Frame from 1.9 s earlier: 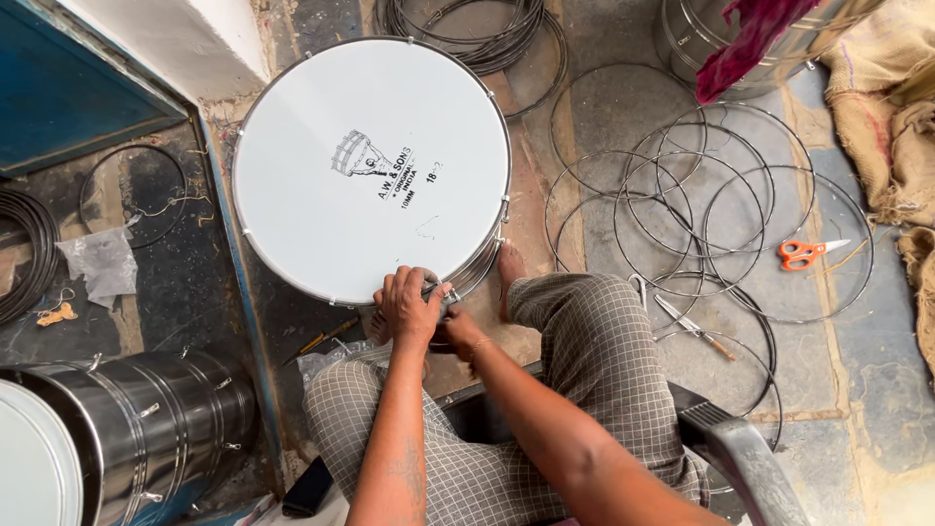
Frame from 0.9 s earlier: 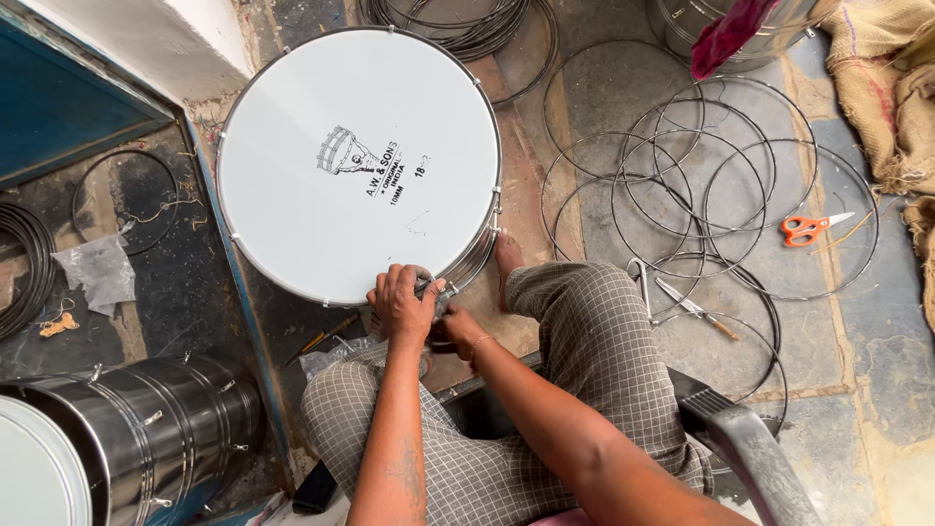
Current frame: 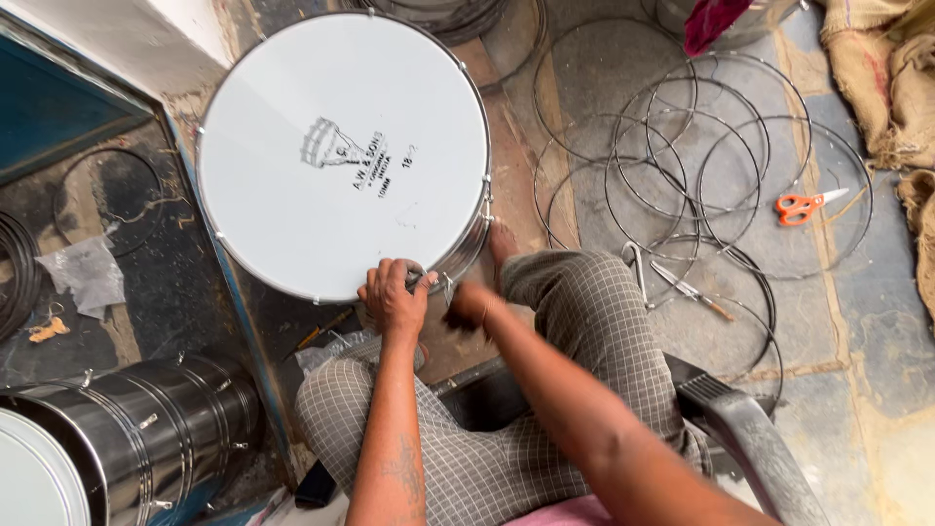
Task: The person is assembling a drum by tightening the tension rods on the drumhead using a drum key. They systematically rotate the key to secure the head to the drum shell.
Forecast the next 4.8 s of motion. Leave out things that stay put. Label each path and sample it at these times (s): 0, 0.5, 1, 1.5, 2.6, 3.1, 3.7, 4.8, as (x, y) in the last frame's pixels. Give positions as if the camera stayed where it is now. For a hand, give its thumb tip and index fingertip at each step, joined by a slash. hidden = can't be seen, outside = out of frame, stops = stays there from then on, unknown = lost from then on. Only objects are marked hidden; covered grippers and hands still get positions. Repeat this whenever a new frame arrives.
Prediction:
metal drum key wrench: (449, 289) (432, 299) (453, 284) (432, 296) (434, 294) (456, 279) (429, 295) (436, 296)
right hand: (445, 318)/(450, 314) (424, 294)/(423, 296) (457, 304)/(462, 298) (420, 297)/(420, 295) (421, 298)/(420, 302) (468, 295)/(469, 287) (415, 299)/(415, 292) (433, 299)/(430, 303)

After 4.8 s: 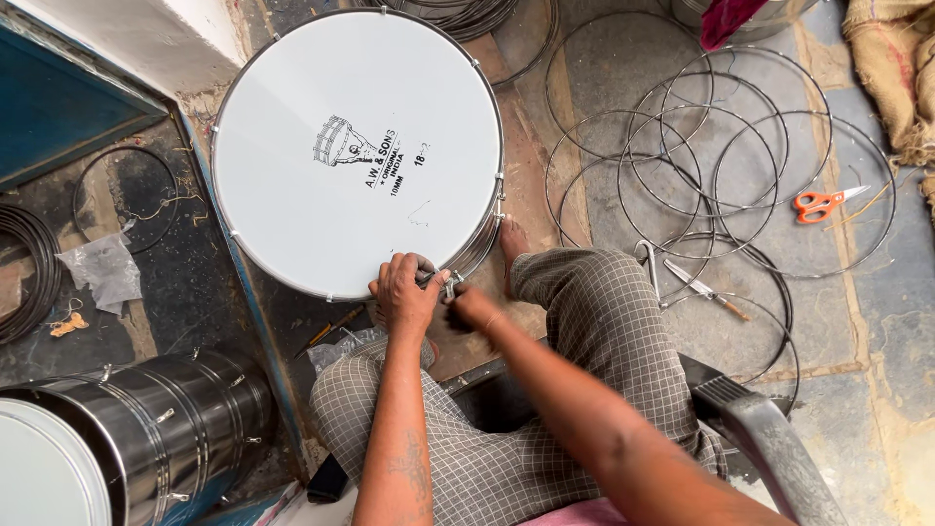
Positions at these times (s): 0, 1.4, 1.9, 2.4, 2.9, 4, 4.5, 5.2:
metal drum key wrench: (449, 294) (466, 272) (443, 293) (468, 281) (446, 302) (462, 282) (446, 298) (458, 282)
right hand: (445, 297)/(442, 300) (480, 287)/(481, 291) (425, 295)/(424, 292) (470, 278)/(476, 285) (435, 315)/(434, 308) (475, 291)/(478, 295) (429, 305)/(429, 298) (471, 296)/(473, 302)

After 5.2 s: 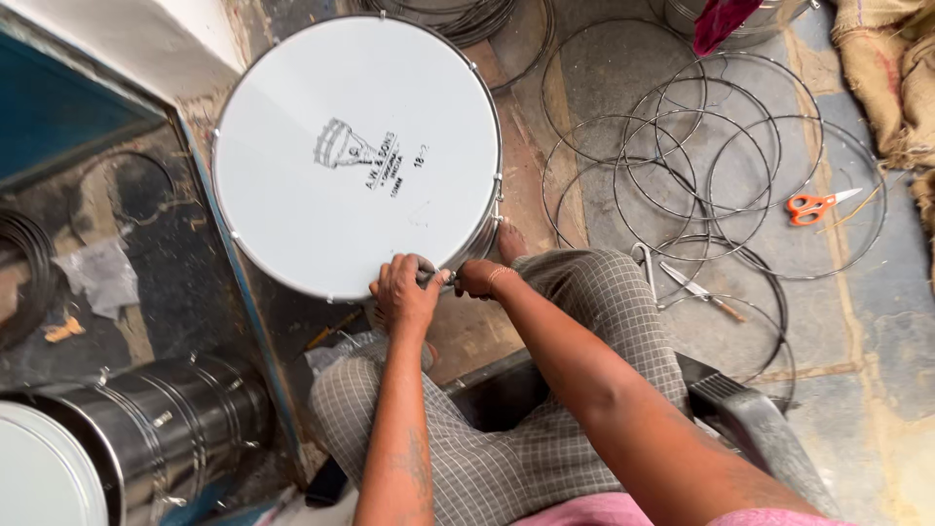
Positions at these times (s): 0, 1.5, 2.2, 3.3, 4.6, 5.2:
metal drum key wrench: (454, 281) (454, 289) (441, 288) (443, 300) (447, 298) (444, 290)
right hand: (466, 295)/(468, 301) (451, 309)/(454, 310) (425, 293)/(424, 286) (432, 309)/(436, 303) (446, 313)/(446, 310) (434, 291)/(428, 289)

